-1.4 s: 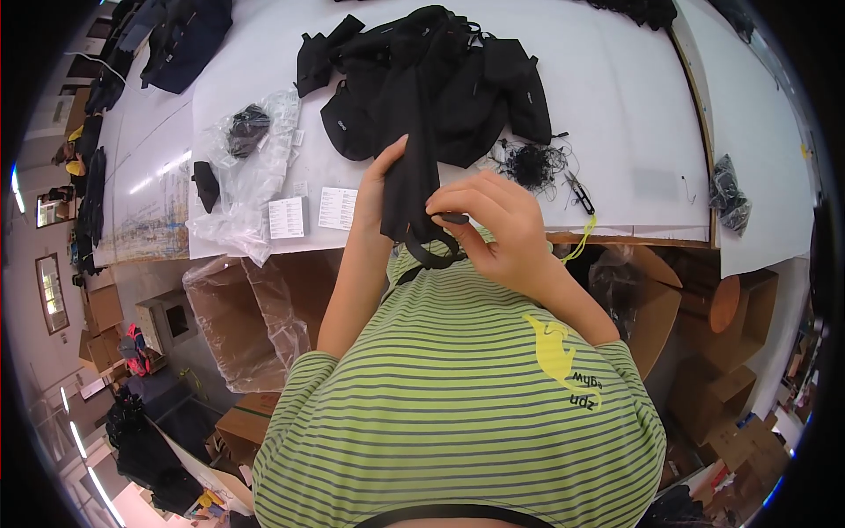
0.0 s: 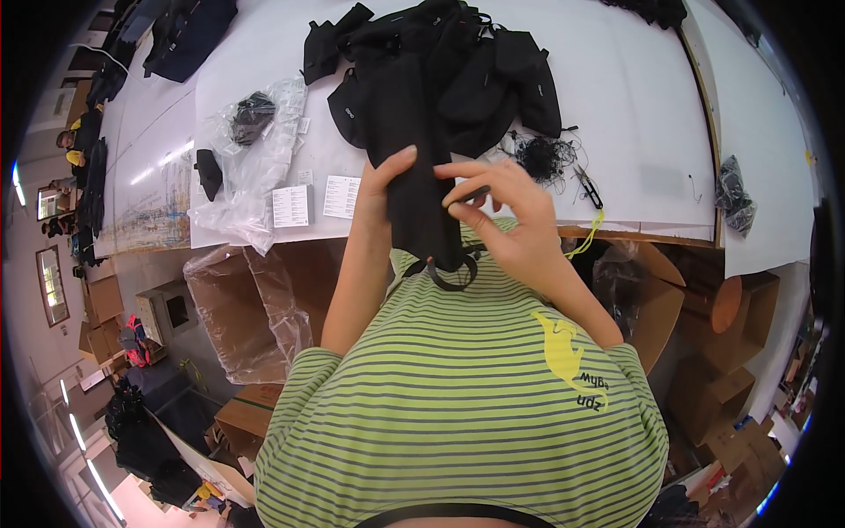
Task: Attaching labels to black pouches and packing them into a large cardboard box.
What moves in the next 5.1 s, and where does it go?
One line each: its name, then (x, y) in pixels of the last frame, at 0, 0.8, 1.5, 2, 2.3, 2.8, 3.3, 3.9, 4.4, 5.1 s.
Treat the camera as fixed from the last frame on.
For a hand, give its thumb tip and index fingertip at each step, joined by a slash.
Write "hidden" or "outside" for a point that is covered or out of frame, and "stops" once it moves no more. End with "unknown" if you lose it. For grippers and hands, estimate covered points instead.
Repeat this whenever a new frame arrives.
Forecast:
black zip pouch: (411, 161) (401, 158) (429, 123) (461, 138) (574, 107) (600, 91) stops
black and white hang tag: hidden hidden hidden hidden hidden hidden hidden hidden (342, 195) (445, 187)
thin black tag string: hidden hidden hidden hidden hidden hidden hidden (635, 163) (593, 147) (487, 177)
left hand: (407, 151)/(420, 142) (385, 139)/(413, 145) (396, 128)/(414, 116) (420, 148)/(408, 128) (453, 144)/(457, 115) (504, 490)/(635, 447) (370, 188)/(376, 172) (379, 199)/(361, 181) (373, 196)/(360, 192) (463, 187)/(451, 169)
right hand: (462, 211)/(462, 206) (445, 235)/(457, 227) (468, 195)/(473, 151) (512, 156)/(515, 140) (595, 125)/(601, 117) (598, 134)/(612, 124) (577, 163)/(582, 163) (627, 161)/(636, 163) (589, 150)/(593, 152) (490, 186)/(494, 178)

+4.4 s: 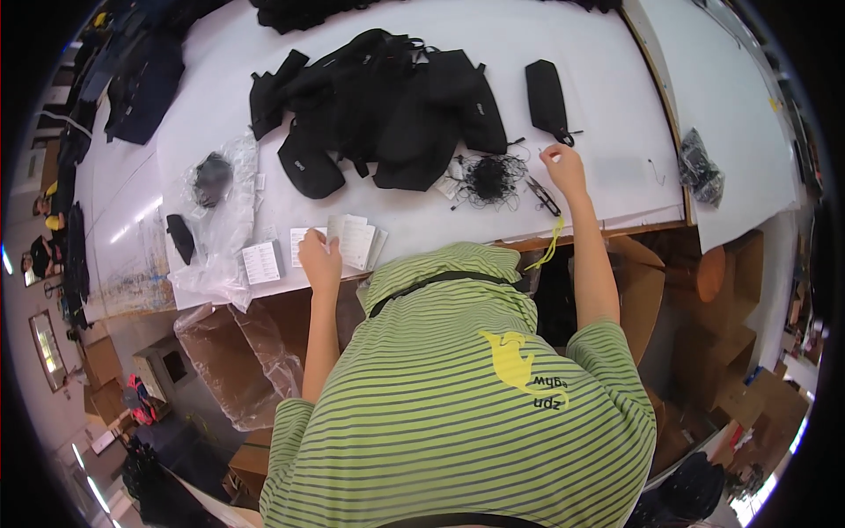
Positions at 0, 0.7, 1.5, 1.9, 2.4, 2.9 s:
black and white hang tag: (308, 244) (390, 236) (412, 275) (408, 264) (410, 198) (419, 196)
thin black tag string: (545, 153) (427, 222) (429, 237) (421, 230) (430, 214) (438, 218)
left hand: (337, 240)/(324, 238) (407, 234)/(394, 218) (414, 240)/(423, 234) (411, 231)/(412, 230) (374, 176)/(370, 178) (386, 187)/(382, 183)
right hand: (542, 157)/(546, 158) (431, 230)/(434, 221) (430, 244)/(435, 235) (426, 236)/(430, 229) (427, 196)/(432, 202) (431, 200)/(433, 200)

